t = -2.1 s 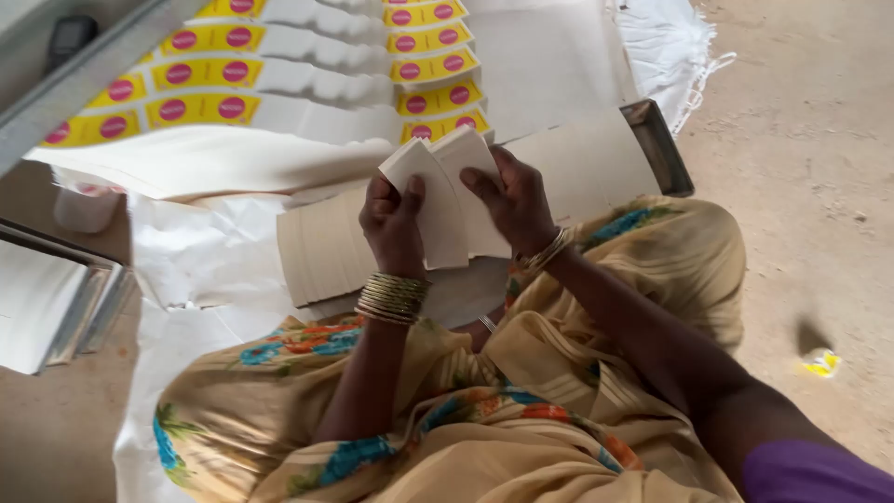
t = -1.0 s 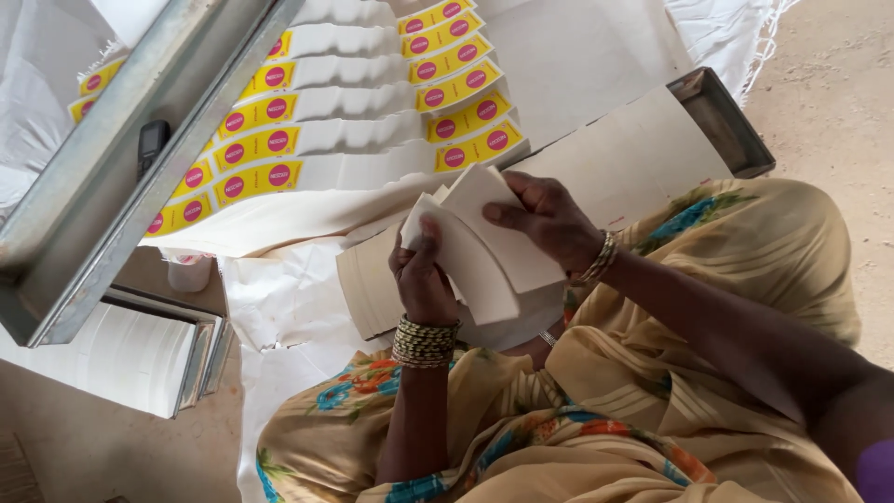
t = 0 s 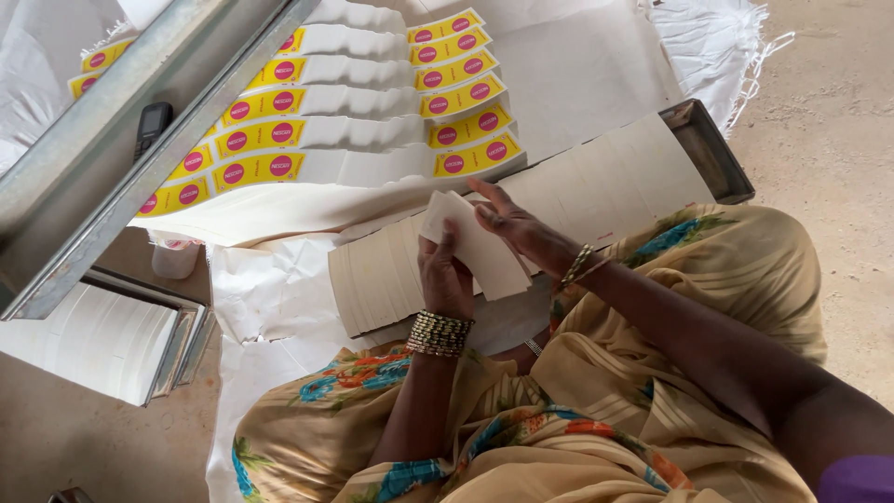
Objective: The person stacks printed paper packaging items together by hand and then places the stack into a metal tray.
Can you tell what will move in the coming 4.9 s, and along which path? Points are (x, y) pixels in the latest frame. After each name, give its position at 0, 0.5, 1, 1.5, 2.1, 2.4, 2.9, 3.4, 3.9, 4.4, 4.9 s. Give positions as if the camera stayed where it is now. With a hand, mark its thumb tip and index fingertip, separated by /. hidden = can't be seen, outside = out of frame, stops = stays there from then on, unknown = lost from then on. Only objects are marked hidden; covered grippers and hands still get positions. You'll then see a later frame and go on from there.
left hand: (445, 221)/(449, 205) (465, 254)/(443, 226) (469, 268)/(446, 217) (462, 266)/(441, 214) (455, 271)/(432, 222) (453, 272)/(437, 227) (470, 276)/(448, 242) (457, 276)/(436, 219) (458, 262)/(429, 236) (449, 263)/(427, 238) (450, 266)/(431, 228)
right hand: (477, 215)/(469, 178) (505, 246)/(490, 210) (494, 262)/(473, 191) (492, 268)/(478, 183) (502, 255)/(483, 201) (492, 276)/(483, 194) (465, 274)/(442, 212) (481, 275)/(479, 190) (496, 254)/(496, 211) (500, 245)/(482, 202) (502, 247)/(480, 189)

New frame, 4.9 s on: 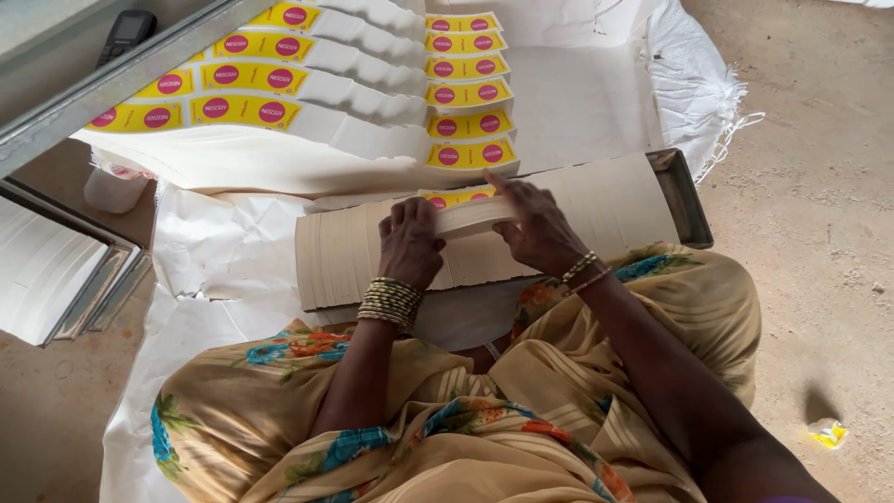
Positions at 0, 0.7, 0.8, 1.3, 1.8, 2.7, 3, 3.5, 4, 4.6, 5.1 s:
stack of printed paper cup blanks: (471, 215) (467, 219) (467, 218) (469, 216) (464, 216) (469, 219) (472, 214) (473, 217) (481, 210) (544, 213) (686, 173)
left hand: (441, 245)/(431, 203) (443, 244)/(438, 204) (443, 243)/(438, 204) (451, 245)/(438, 207) (439, 244)/(430, 204) (440, 247)/(431, 216) (450, 249)/(436, 222) (451, 248)/(438, 214) (463, 234)/(448, 205) (515, 257)/(529, 232) (509, 252)/(521, 207)
right hand: (499, 233)/(490, 173) (494, 239)/(490, 173) (493, 237)/(493, 170) (483, 229)/(481, 169) (491, 240)/(490, 173) (498, 237)/(494, 191) (493, 228)/(495, 180) (510, 235)/(504, 193) (510, 229)/(515, 193) (565, 190)/(537, 192) (679, 162)/(707, 138)

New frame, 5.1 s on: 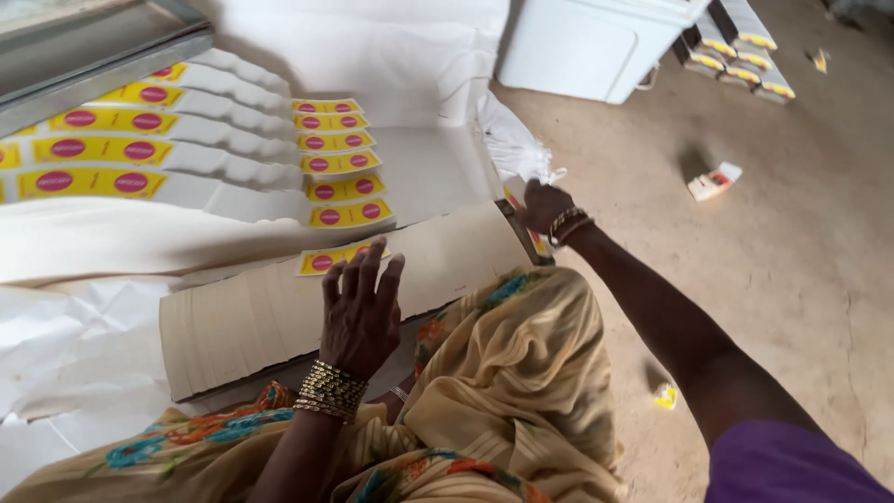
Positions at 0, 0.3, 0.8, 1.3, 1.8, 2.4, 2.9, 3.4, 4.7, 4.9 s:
stack of printed paper cup blanks: (525, 214) (521, 223) (524, 233) hidden hidden hidden hidden hidden hidden hidden
single yellow printed cup blank: (344, 260) (344, 260) (344, 260) (344, 260) (344, 260) (335, 262) (334, 263) (329, 257) (321, 164) (318, 163)
left hand: (392, 298)/(396, 254) (382, 300)/(386, 253) (345, 290)/(343, 252) (246, 259)/(225, 238) (286, 289)/(270, 284) (317, 306)/(292, 267) (316, 302)/(290, 271) (313, 290)/(287, 259) (301, 280)/(297, 270) (303, 279)/(298, 271)
right hand: (519, 205)/(534, 186) (517, 219)/(530, 207) (510, 198)/(530, 175) (409, 223)/(410, 200) (366, 303)/(355, 271) (351, 284)/(346, 250) (351, 277)/(342, 247) (373, 263)/(369, 255) (327, 189)/(325, 146) (331, 191)/(323, 158)

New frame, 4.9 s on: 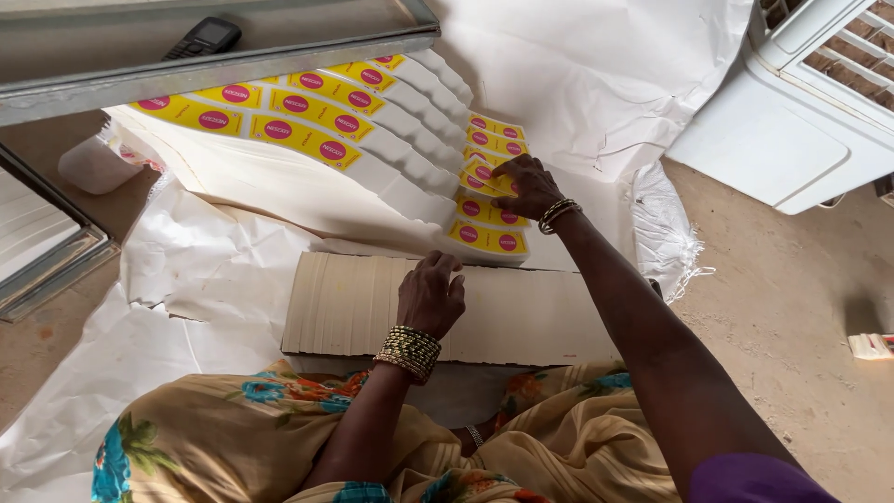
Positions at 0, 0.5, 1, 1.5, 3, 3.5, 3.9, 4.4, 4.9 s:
stack of printed paper cup blanks: (490, 184) (490, 184) (490, 184) (490, 184) (490, 169) (507, 125) (500, 172) (498, 170) (554, 158)
left hand: (458, 279)/(456, 270) (460, 281)/(457, 273) (463, 283)/(460, 274) (463, 283)/(461, 274) (456, 138)/(446, 99) (451, 144)/(446, 106) (452, 148)/(446, 106) (446, 149)/(440, 109) (445, 152)/(440, 110)
right hand: (493, 207)/(494, 175) (482, 206)/(486, 167) (502, 199)/(487, 173) (485, 201)/(483, 165) (506, 176)/(499, 145) (513, 152)/(514, 149) (517, 169)/(512, 145) (517, 180)/(510, 149) (564, 183)/(569, 164)

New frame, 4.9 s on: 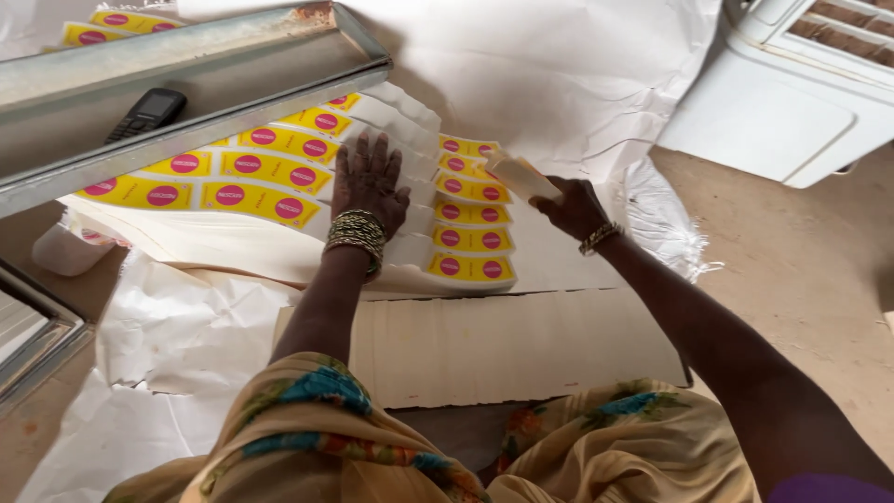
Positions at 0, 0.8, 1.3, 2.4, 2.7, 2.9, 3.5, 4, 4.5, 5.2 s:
stack of printed paper cup blanks: (522, 176) (475, 365) (407, 339) (461, 368) (479, 368) (480, 364) (460, 360) (469, 366) (468, 370) (460, 371)
left hand: (407, 191)/(396, 150) (452, 382)/(443, 356) (384, 344)/(389, 338) (446, 364)/(447, 351) (442, 365)/(442, 346) (454, 367)/(455, 350) (439, 365)/(446, 356) (425, 355)/(428, 355) (446, 368)/(452, 368) (439, 368)/(440, 355)
right hand: (533, 201)/(536, 181) (500, 396)/(503, 381) (556, 362)/(550, 332) (474, 394)/(480, 379) (528, 374)/(512, 355) (490, 377)/(484, 363) (482, 388)/(479, 354) (496, 382)/(484, 370) (483, 373)/(470, 363) (476, 383)/(468, 378)

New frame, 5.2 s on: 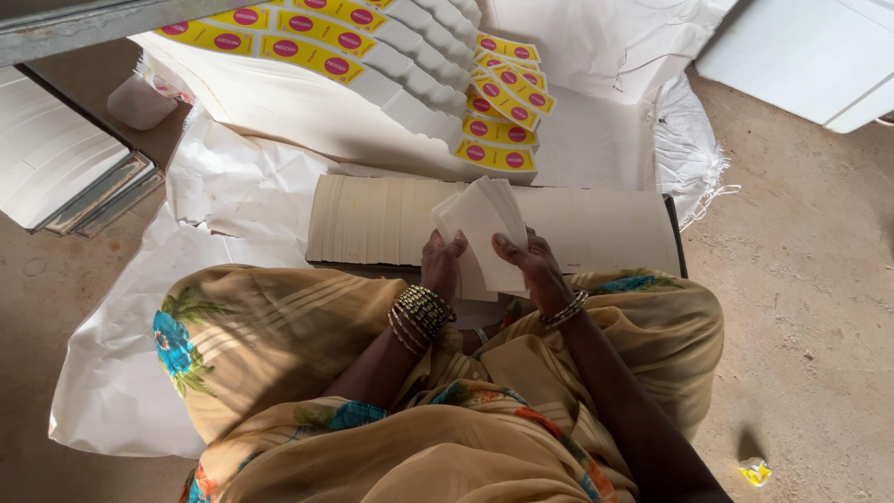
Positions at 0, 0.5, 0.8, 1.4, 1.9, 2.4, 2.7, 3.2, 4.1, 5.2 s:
stack of printed paper cup blanks: (482, 235) (472, 237) (487, 238) (476, 244) (486, 196) (476, 217) (486, 207) (487, 203) (494, 202) (495, 202)
left hand: (462, 234)/(463, 227) (464, 233)/(467, 232) (459, 229)/(463, 232) (464, 220)/(471, 219) (470, 209)/(432, 150) (448, 239)/(445, 204) (458, 232)/(451, 193) (462, 230)/(453, 190) (474, 226)/(462, 206) (471, 220)/(470, 186)
right hand: (498, 236)/(489, 240) (474, 251)/(496, 233) (508, 227)/(503, 218) (501, 233)/(510, 199) (506, 223)/(510, 187) (488, 236)/(501, 185) (500, 222)/(519, 176) (510, 227)/(517, 172) (512, 212)/(523, 162) (521, 217)/(518, 171)

